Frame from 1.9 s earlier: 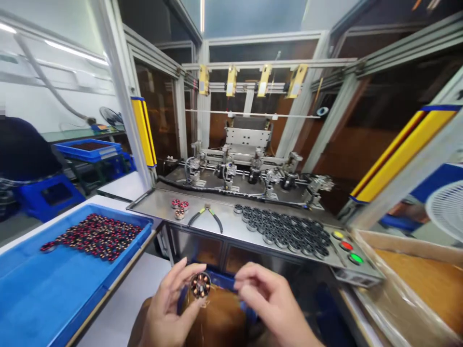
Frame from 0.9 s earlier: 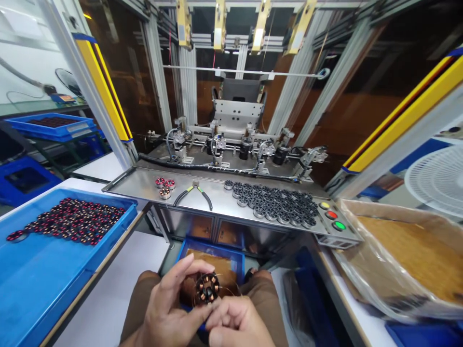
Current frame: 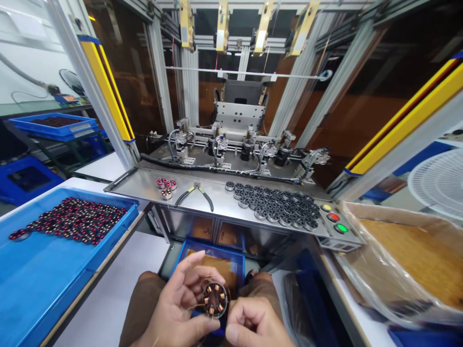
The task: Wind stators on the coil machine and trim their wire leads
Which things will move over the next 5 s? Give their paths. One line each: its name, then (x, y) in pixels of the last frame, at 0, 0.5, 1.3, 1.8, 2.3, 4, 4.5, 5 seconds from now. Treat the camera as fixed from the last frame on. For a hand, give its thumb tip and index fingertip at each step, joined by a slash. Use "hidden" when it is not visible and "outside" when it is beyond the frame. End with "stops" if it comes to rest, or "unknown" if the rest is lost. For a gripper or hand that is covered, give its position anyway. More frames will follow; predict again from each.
copper-wound stator: (215, 299) (220, 301) (221, 310) (222, 315) (217, 303) (226, 320) (229, 308) (225, 302)
left hand: (217, 322)/(202, 255) (220, 317)/(213, 268) (225, 316)/(225, 294) (224, 323)/(227, 297) (222, 317)/(219, 284) outside/(236, 314) (240, 339)/(226, 288) (233, 344)/(216, 279)
right hand: (228, 332)/(238, 339) (236, 302)/(241, 314) (242, 303)/(236, 314) (241, 290)/(239, 307) (237, 308)/(239, 321) outside/(231, 339) unknown

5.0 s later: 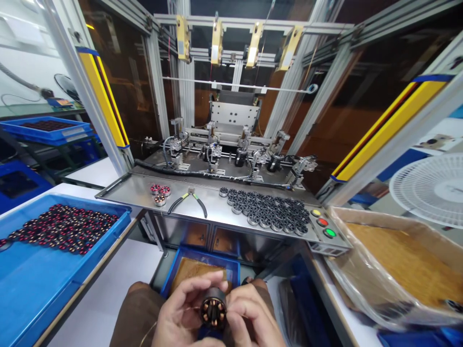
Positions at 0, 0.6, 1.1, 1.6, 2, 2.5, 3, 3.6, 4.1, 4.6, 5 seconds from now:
copper-wound stator: (213, 308) (221, 298) (223, 313) (221, 311) (223, 316) (221, 320) (227, 320) (227, 322) (228, 308) (231, 311) (233, 305)
left hand: outside/(206, 285) (206, 317)/(223, 289) outside/(211, 294) outside/(220, 306) (228, 338)/(215, 301) unknown
right hand: (234, 311)/(229, 320) (238, 308)/(236, 319) (244, 324)/(240, 329) (240, 312)/(236, 331) (239, 306)/(236, 328) (239, 305)/(235, 323) outside/(260, 302) (247, 321)/(242, 326) (258, 314)/(251, 325) (260, 309)/(253, 323) (259, 314)/(254, 326)

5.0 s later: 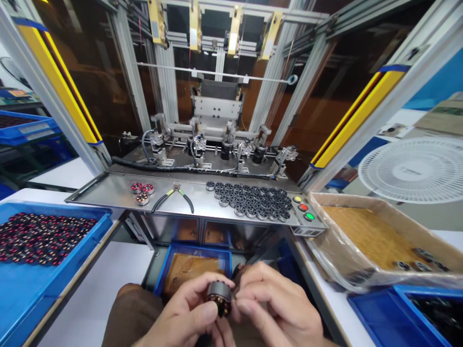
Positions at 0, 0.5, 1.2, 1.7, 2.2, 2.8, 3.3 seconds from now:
copper-wound stator: (219, 297) (216, 292) (215, 295) (215, 293) (212, 297) (204, 326) (177, 315)
left hand: (217, 310)/(231, 294) (216, 305)/(216, 279) (207, 323)/(207, 277) (221, 313)/(220, 276) (214, 311)/(216, 280) (206, 341)/(216, 310) (170, 334)/(180, 304)
right hand: (244, 301)/(239, 314) (240, 284)/(237, 300) (234, 295)/(204, 302) (222, 314)/(225, 285) (230, 297)/(229, 305) (231, 296)/(230, 309) (191, 315)/(198, 323)

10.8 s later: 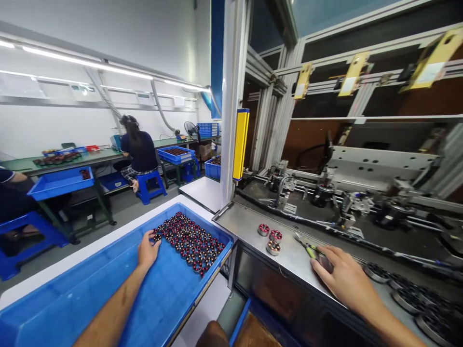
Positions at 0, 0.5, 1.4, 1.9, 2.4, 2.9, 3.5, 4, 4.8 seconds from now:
green-handled wire cutters: (313, 252) (320, 257) (324, 263) (352, 284) stops
red-wound stator: (263, 229) (263, 229) (247, 223) outside hidden outside hidden outside hidden
left hand: (160, 236)/(157, 232) (185, 231)/(178, 222) (255, 221)/(251, 213) outside unknown
right hand: (314, 258)/(316, 250) (317, 263)/(321, 257) (319, 266)/(322, 261) unknown

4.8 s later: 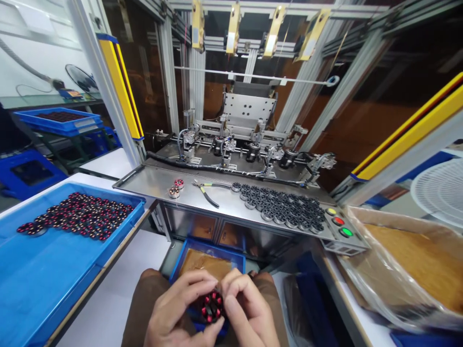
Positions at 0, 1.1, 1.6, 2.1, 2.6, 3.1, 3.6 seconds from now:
red-wound stator: (211, 307) (204, 301) (205, 303) (205, 303) (217, 317) (222, 307) (221, 300)
left hand: (214, 309)/(218, 284) (208, 312)/(209, 284) (211, 321)/(211, 285) (210, 314)/(210, 284) (221, 340)/(226, 300) (232, 336)/(225, 287) (225, 336)/(220, 272)

